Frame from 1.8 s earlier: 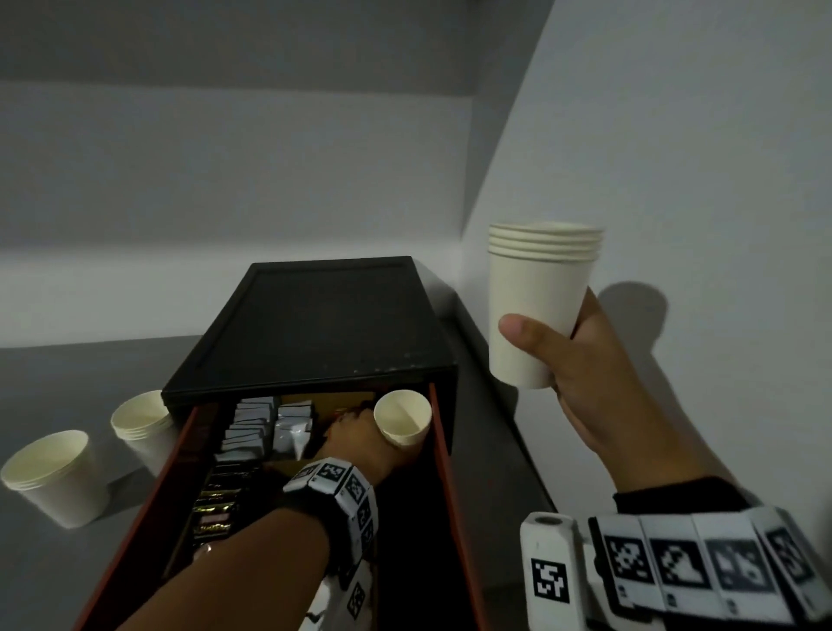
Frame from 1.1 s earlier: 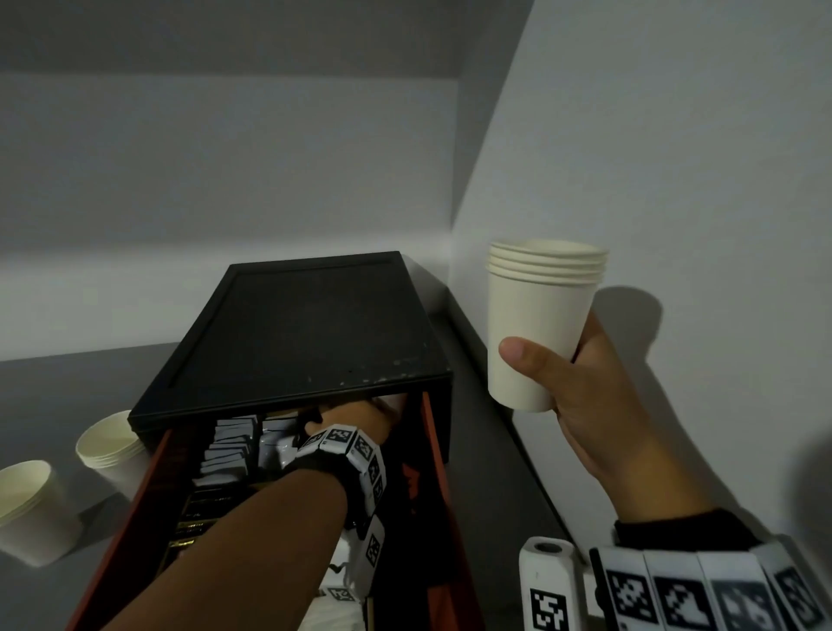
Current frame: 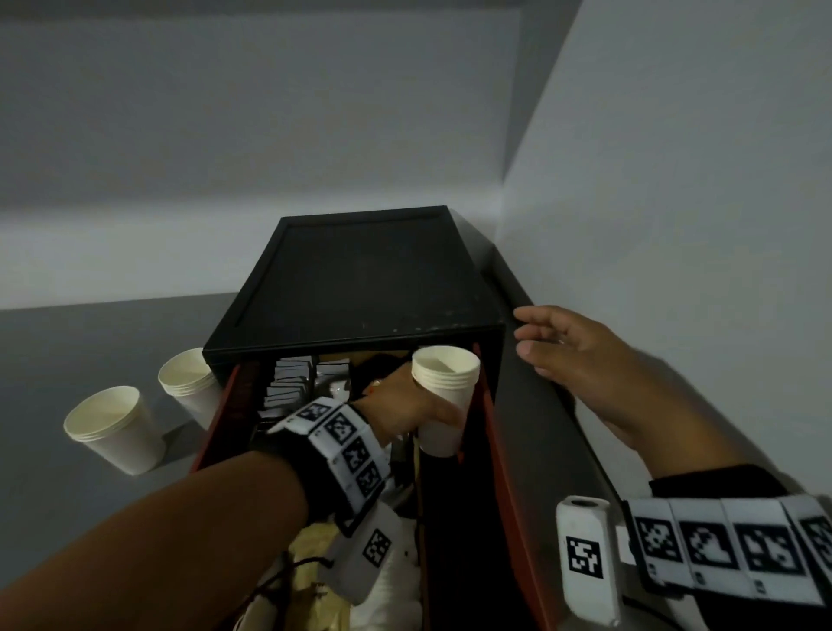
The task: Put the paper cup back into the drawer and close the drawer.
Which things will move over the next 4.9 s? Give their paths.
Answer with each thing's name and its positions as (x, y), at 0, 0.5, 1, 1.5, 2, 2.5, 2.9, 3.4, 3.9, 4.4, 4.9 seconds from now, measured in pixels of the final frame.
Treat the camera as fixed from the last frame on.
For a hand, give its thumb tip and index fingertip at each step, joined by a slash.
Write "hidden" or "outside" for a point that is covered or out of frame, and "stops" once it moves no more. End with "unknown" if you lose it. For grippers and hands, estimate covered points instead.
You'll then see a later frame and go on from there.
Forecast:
stack of paper cups: (443, 397) (444, 378) (442, 390) stops
stack of paper cups: (117, 429) (117, 429) (117, 429) (117, 429) (75, 397) (268, 289) (377, 312) (451, 337) (536, 258) (595, 320) (593, 340)
stack of paper cups: (192, 385) (192, 385) (192, 385) (192, 385) (192, 385) (192, 385) (192, 385) (189, 378) (202, 246) (465, 442) (449, 442)
left hand: (465, 424)/(461, 376) (449, 407)/(436, 387) (344, 344)/(344, 314) (133, 434)/(52, 382) (115, 396)/(65, 378) (274, 327)/(275, 222) (198, 337)/(139, 285) (220, 396)/(184, 369) (253, 282)/(279, 197) (481, 492)/(474, 416) (474, 471)/(437, 424)
right hand: (509, 345)/(504, 308) (527, 357)/(519, 330) (474, 344)/(463, 320) (323, 373)/(307, 346) (340, 382)/(329, 351) (219, 360)/(257, 241) (290, 355)/(381, 253) (373, 384)/(457, 271) (472, 288)/(534, 193) (554, 340)/(565, 263) (557, 357)/(561, 280)

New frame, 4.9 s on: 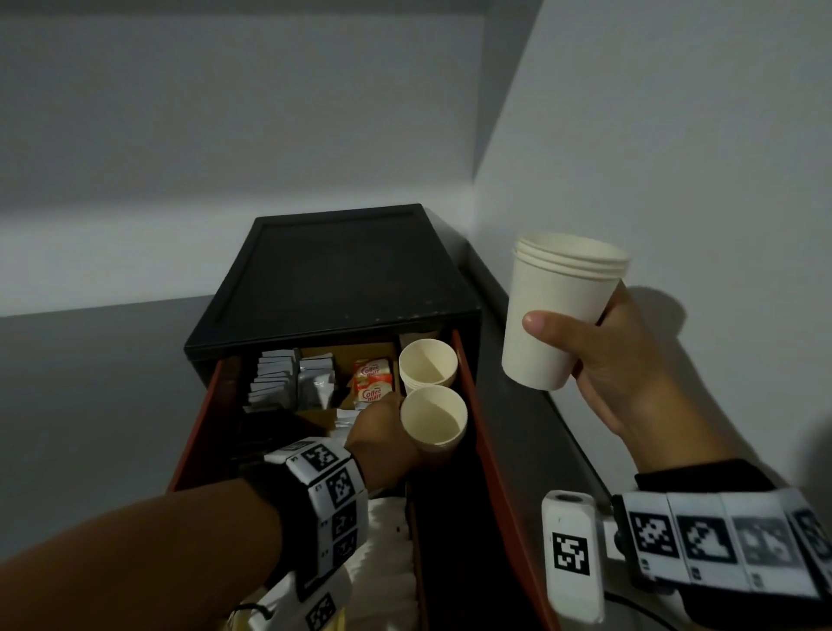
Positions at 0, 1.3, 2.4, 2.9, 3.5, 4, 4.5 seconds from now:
stack of paper cups: (559, 310) (458, 499) (455, 513) stops
row of silver sachets: (345, 422) (345, 422) (345, 422) (375, 452) (377, 450) stops
left hand: (457, 448)/(420, 409) (466, 553)/(466, 459) (341, 390)/(351, 417) (366, 378)/(385, 411) (361, 394)/(387, 423) (362, 384)/(397, 420) (365, 382)/(408, 401)
right hand: (528, 324)/(529, 259) (478, 451)/(472, 411) (479, 454)/(466, 413) (478, 453)/(470, 410) (478, 454)/(468, 415) (463, 407)/(469, 375) (459, 388)/(463, 397)

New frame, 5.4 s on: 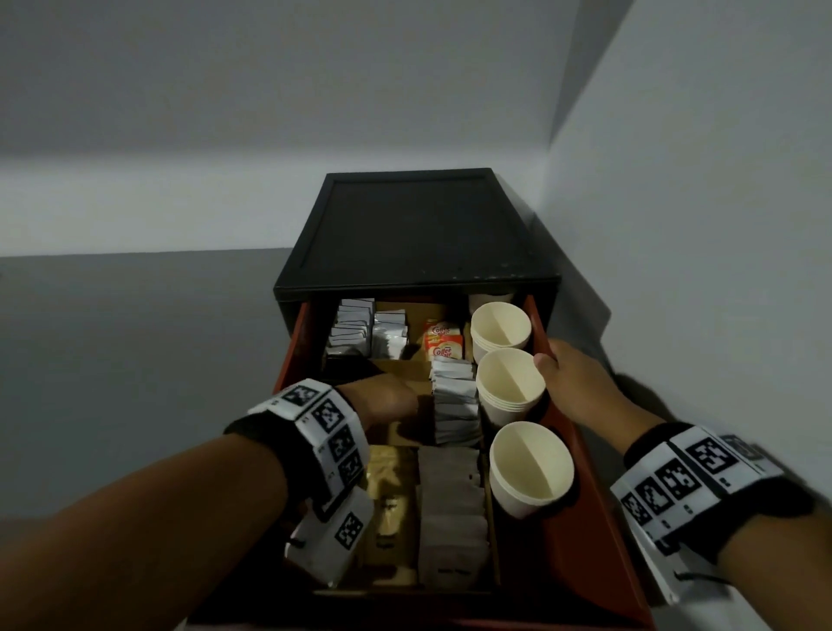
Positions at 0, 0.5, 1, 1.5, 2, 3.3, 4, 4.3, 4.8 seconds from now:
red drawer: (432, 449) (432, 449) (432, 449) (432, 449) (423, 468) (431, 380) (428, 346) (427, 334) (428, 332)
left hand: (417, 408)/(417, 415) (389, 441)/(395, 441) (389, 439)/(389, 437) (360, 388)/(375, 364) outside/(283, 452) (361, 427)/(300, 316) (371, 347)/(339, 266) (358, 347)/(335, 287) (363, 332)/(334, 282)
right hand: (536, 351)/(533, 357) (538, 350)/(534, 357) (538, 351)/(536, 362) (529, 362)/(541, 338) (580, 573)/(566, 407) (514, 417)/(540, 302) (488, 338)/(512, 263) (491, 330)/(515, 270) (490, 328)/(516, 271)

